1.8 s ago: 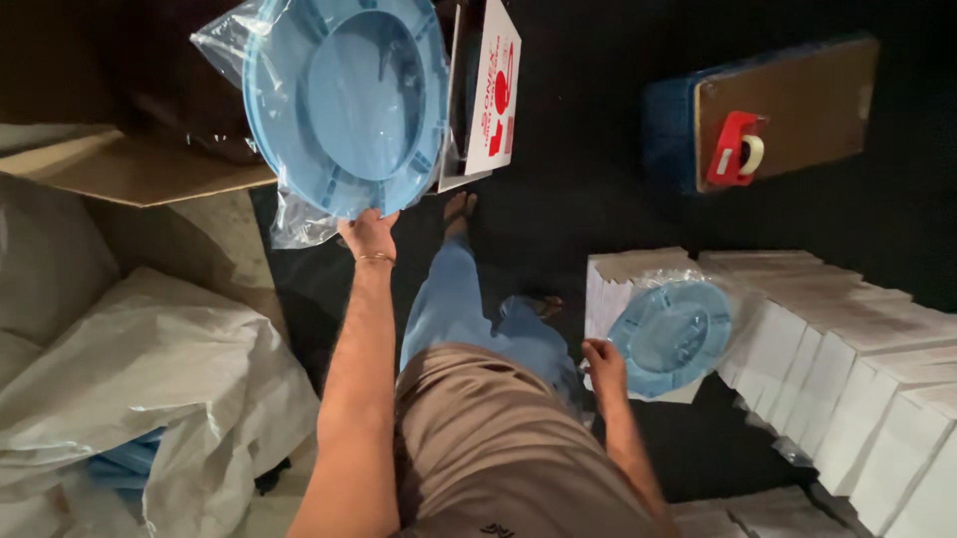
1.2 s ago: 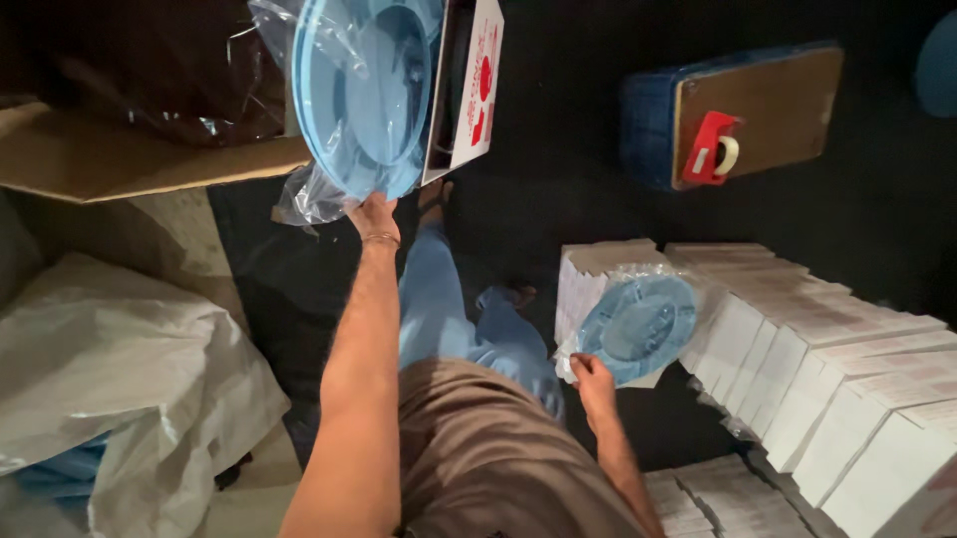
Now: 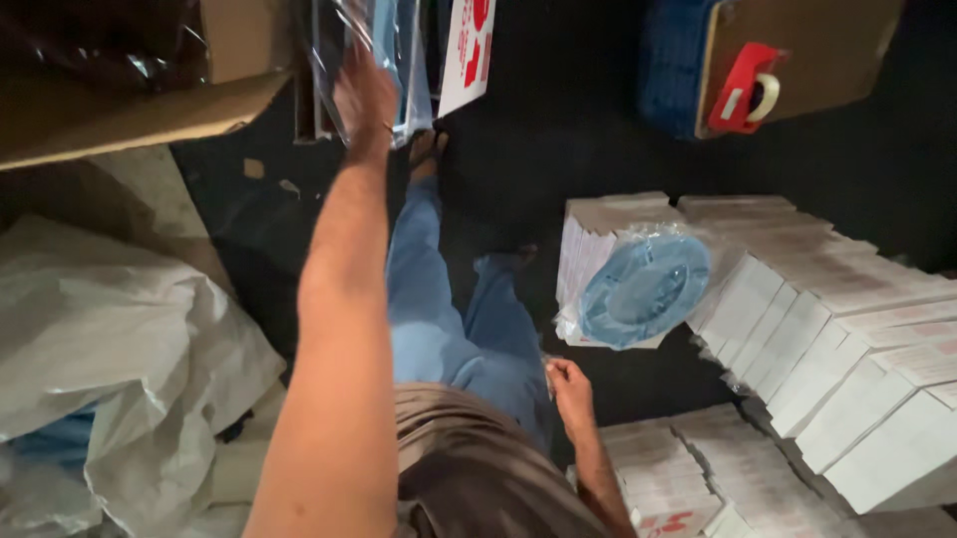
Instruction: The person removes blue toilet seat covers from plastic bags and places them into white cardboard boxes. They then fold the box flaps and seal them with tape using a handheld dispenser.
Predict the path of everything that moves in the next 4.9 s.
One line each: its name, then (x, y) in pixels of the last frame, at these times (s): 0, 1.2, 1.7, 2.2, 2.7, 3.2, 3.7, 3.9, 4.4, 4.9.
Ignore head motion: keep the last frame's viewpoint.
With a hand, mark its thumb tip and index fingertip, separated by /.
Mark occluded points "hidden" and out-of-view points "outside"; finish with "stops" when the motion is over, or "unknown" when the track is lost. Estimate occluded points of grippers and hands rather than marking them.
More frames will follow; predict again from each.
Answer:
blue toilet seat cover in plastic bag: (644, 288) (644, 288) (644, 288) (640, 284) (586, 272) (515, 211) (320, 34) (319, 33) (357, 1) (358, 41)
left hand: (374, 69)/(357, 41) (480, 236)/(477, 232) (616, 274)/(613, 261) (607, 277)/(604, 276) (529, 288)/(534, 279) (423, 291)/(433, 281) (277, 190)/(256, 171) (275, 169)/(254, 152) (343, 136)/(317, 124) (352, 127)/(304, 106)
right hand: (548, 366)/(545, 364) (548, 358)/(552, 353) (537, 390)/(561, 377) (548, 396)/(568, 384) (632, 345)/(661, 346) (586, 161)/(574, 146) unknown

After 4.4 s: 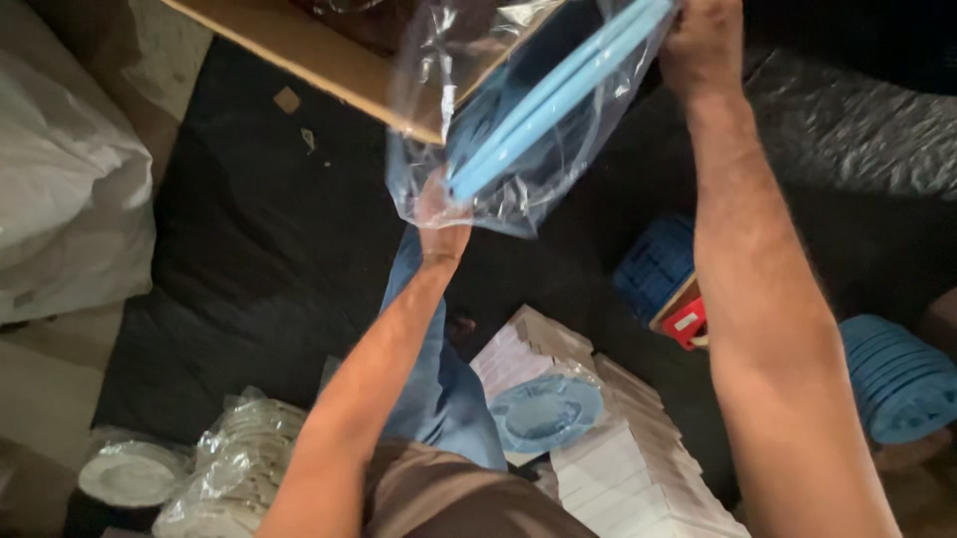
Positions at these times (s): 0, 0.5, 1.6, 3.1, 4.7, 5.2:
blue toilet seat cover in plastic bag: (553, 102) (514, 115) hidden hidden hidden hidden
blue toilet seat cover in plastic bag: (544, 412) (544, 412) (544, 412) (529, 393) (545, 97) (550, 104)
left hand: (472, 186)/(459, 162) (476, 179)/(453, 137) (533, 174)/(532, 149) (516, 388)/(520, 376) (431, 200)/(434, 169) (443, 197)/(442, 166)
right hand: (658, 5)/(653, 5) (560, 272)/(561, 272) (496, 376)/(495, 372) (459, 466)/(464, 467) unknown

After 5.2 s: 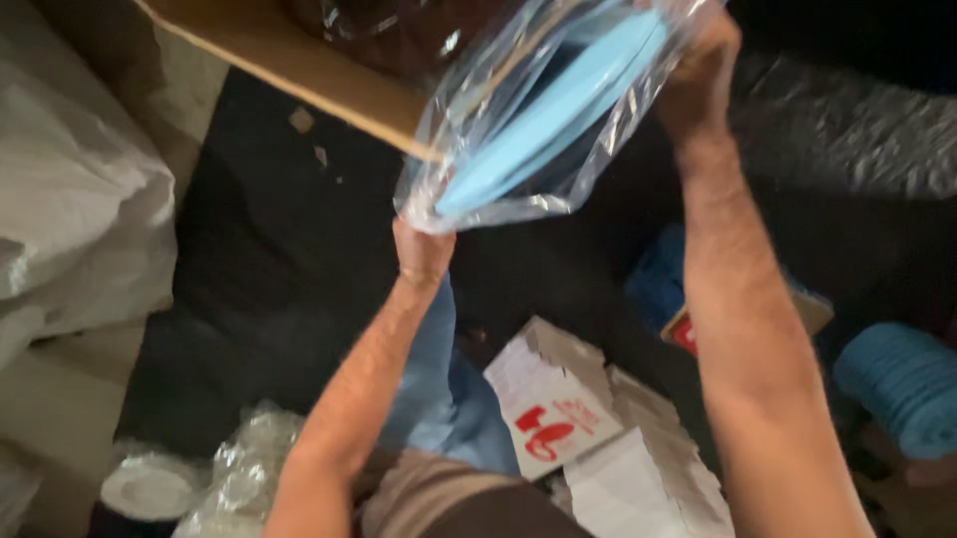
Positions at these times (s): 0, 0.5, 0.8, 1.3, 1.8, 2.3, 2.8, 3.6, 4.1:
left hand: (449, 205)/(447, 175) (450, 186)/(432, 161) (454, 240)/(452, 225) (444, 343)/(440, 328) (519, 491)/(518, 482) (500, 532)/(499, 522) outside outside outside
right hand: (647, 17)/(645, 32) (581, 188)/(587, 173) (526, 376)/(526, 371) (484, 518)/(477, 507) outside outside outside outside outside

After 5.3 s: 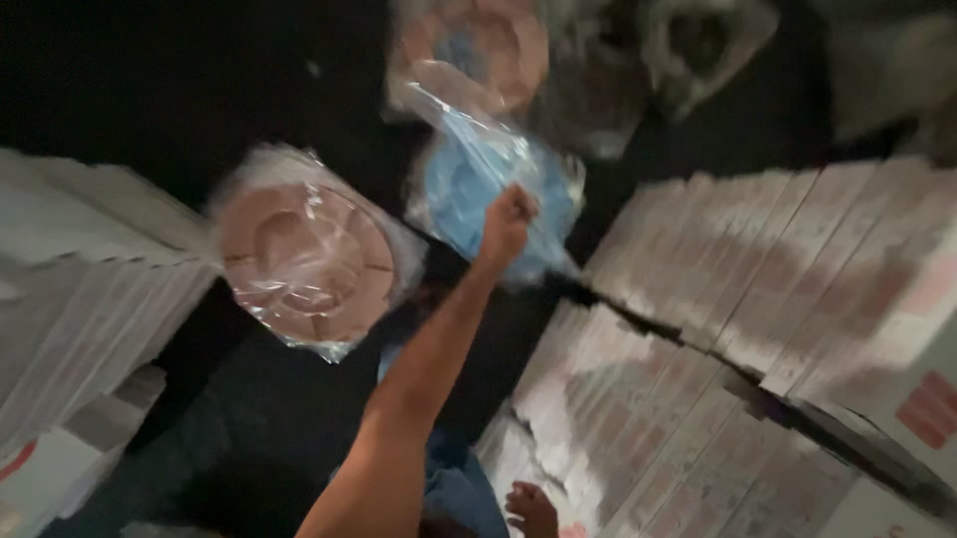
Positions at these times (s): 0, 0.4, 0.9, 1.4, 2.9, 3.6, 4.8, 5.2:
blue toilet seat cover in plastic bag: (486, 164) (379, 446) outside outside outside outside outside outside
left hand: (523, 195)/(526, 206) outside outside outside outside outside outside outside
right hand: (512, 475)/(511, 465) (489, 459)/(528, 388) outside outside outside outside outside outside

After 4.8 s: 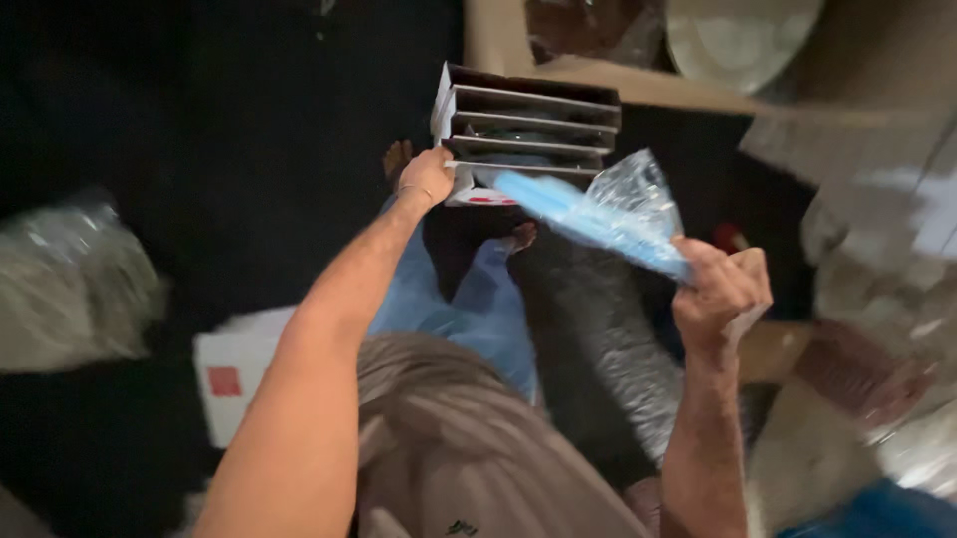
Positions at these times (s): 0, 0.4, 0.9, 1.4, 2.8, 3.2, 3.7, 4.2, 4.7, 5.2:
blue toilet seat cover in plastic bag: (598, 223) (585, 102) (572, 108) (522, 124) hidden hidden hidden hidden hidden hidden
blue crate stool with wooden top: (511, 370) (511, 370) (511, 370) (511, 370) (511, 370) (510, 374) (506, 356) (502, 315) (505, 310) (510, 319)
left hand: (449, 167)/(452, 158) (502, 145)/(501, 103) (504, 154)/(506, 120) (498, 181)/(500, 148) (472, 347)/(466, 342) (449, 294)/(448, 291) (446, 282)/(443, 278) (442, 281)/(438, 275) (464, 309)/(459, 301) (474, 307)/(464, 297)
right hand: (692, 258)/(681, 238) (674, 106)/(684, 95) (660, 94)/(654, 90) (552, 155)/(551, 126) (593, 308)/(593, 294) (507, 364)/(498, 349) (494, 352)/(496, 333) (505, 302)/(501, 284) (501, 294)/(501, 276) (539, 242)/(543, 241)

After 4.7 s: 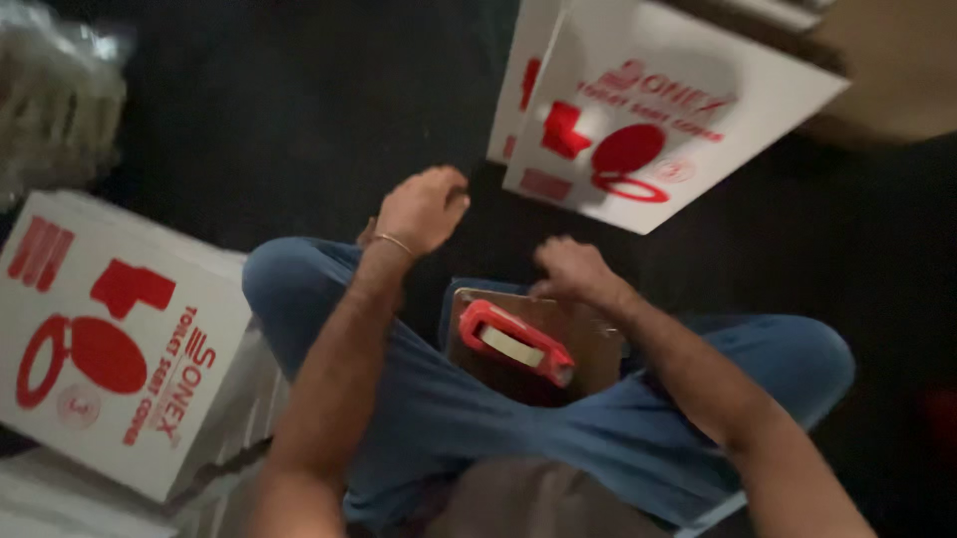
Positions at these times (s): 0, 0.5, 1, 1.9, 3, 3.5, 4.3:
white Sonex cardboard box: (658, 120) (621, 180) (571, 222) (587, 183) (576, 228) (537, 244) (521, 248)
left hand: (468, 191)/(463, 178) (489, 185)/(477, 156) (518, 190)/(500, 199) (475, 134)/(452, 125) (585, 242)/(623, 182) (552, 221)/(542, 197) (549, 202)/(544, 198)
right hand: (540, 287)/(549, 254) (655, 114)/(663, 120) (602, 207)/(615, 193) (726, 167)/(712, 153) (670, 217)/(702, 192) (589, 259)/(602, 226) (568, 258)/(561, 230)

